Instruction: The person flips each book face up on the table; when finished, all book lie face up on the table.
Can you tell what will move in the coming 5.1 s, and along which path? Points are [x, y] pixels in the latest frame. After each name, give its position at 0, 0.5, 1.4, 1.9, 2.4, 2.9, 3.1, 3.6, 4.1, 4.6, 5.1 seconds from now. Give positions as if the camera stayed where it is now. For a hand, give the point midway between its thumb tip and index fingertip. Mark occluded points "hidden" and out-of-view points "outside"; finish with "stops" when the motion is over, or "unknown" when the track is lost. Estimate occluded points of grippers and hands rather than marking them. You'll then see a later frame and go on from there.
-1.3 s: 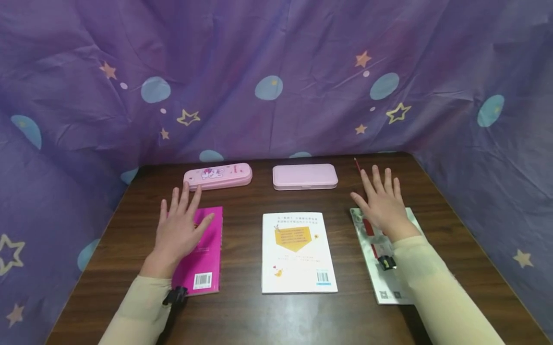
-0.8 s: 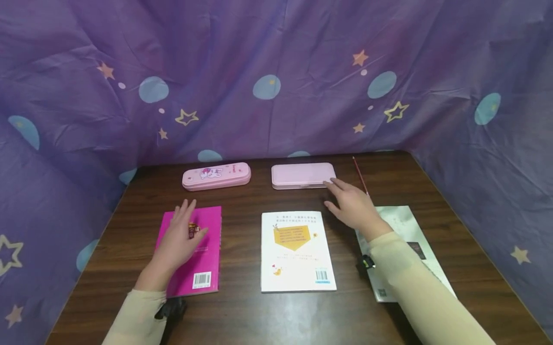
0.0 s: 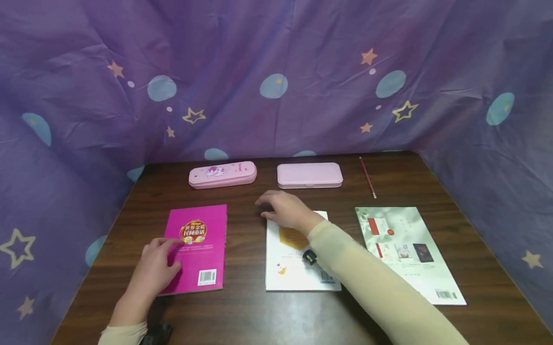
magenta book: [193, 247] [193, 247] [193, 247] [197, 249] [196, 249] [192, 244] [190, 241] [186, 226] [186, 215] [186, 208] [188, 211]
left hand: [192, 249] [181, 262] [178, 278] [177, 277] [180, 276] [180, 274] [176, 271] [156, 256] [151, 246] [145, 237] [148, 235]
right hand: [268, 207] [242, 212] [237, 213] [235, 212] [233, 211] [234, 208] [236, 206] [239, 203] [240, 193] [240, 178] [240, 177]

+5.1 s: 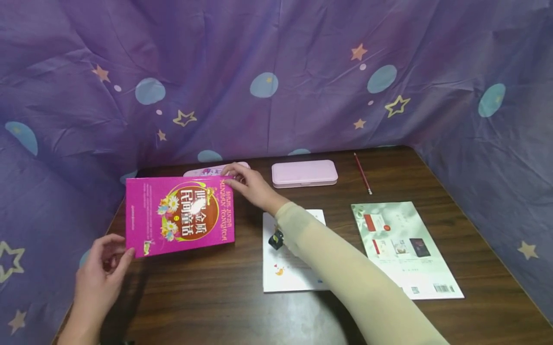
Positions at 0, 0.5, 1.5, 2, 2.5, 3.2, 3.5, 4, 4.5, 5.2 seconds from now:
magenta book: [181, 215] [182, 223] [201, 242] [203, 247] stops
left hand: [140, 241] [155, 256] [180, 279] [180, 279] [171, 252] [166, 239] [166, 240] [166, 249] [164, 264] [170, 281]
right hand: [233, 178] [232, 187] [230, 206] [235, 213] [241, 221] [249, 243] [249, 243] [248, 234] [245, 222] [237, 210]

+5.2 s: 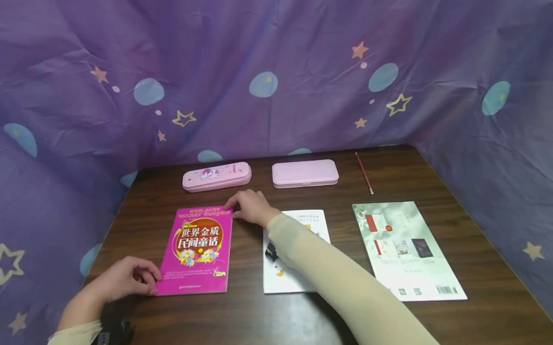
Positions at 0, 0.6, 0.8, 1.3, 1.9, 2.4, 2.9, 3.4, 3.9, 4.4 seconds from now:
left hand: [170, 283] [186, 244] [200, 238] [236, 236] [269, 255] [277, 270] [278, 273] [279, 279] [278, 275] [269, 267]
right hand: [237, 211] [260, 213] [274, 211] [304, 212] [325, 217] [331, 220] [328, 219] [328, 219] [330, 219] [331, 215]

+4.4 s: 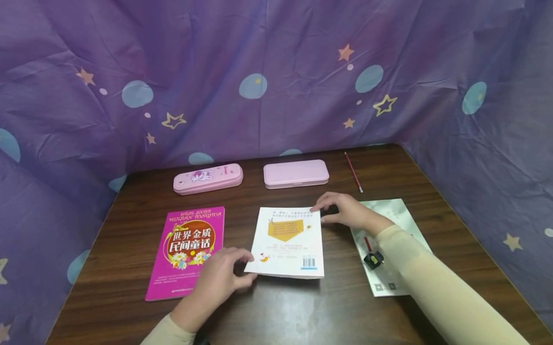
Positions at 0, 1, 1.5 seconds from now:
white picture book with orange bear: [287, 241] [278, 216] [281, 207]
left hand: [262, 267] [245, 240] [245, 235]
right hand: [322, 214] [327, 186] [328, 181]

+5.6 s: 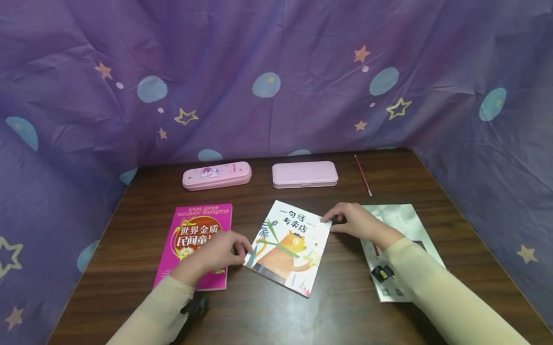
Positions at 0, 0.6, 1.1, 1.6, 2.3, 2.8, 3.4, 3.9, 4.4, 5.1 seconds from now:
left hand: [257, 255] [268, 268] [273, 268] [312, 267] [368, 277] [383, 277] [383, 279] [386, 286] [382, 285] [374, 279]
right hand: [332, 224] [323, 212] [326, 210] [364, 209] [416, 212] [420, 216] [419, 215] [421, 213] [422, 212] [427, 207]

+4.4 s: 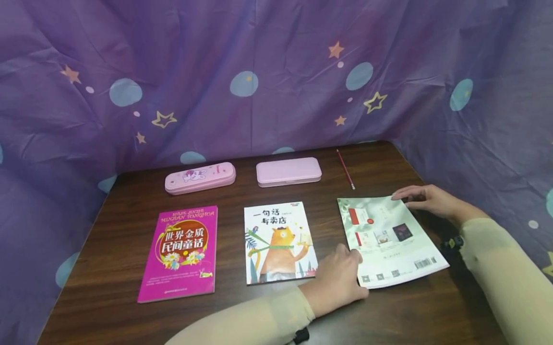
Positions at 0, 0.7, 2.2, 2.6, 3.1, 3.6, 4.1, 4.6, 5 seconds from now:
white magazine with pale green back: [387, 239] [384, 232] [374, 218] [373, 231] stops
left hand: [368, 274] [360, 269] [350, 242] [347, 256] [351, 263] [341, 251] [329, 222] [326, 220] [330, 230]
right hand: [402, 202] [407, 196] [398, 188] [392, 200] [389, 206] [400, 213] [417, 233] [417, 234] [419, 226]

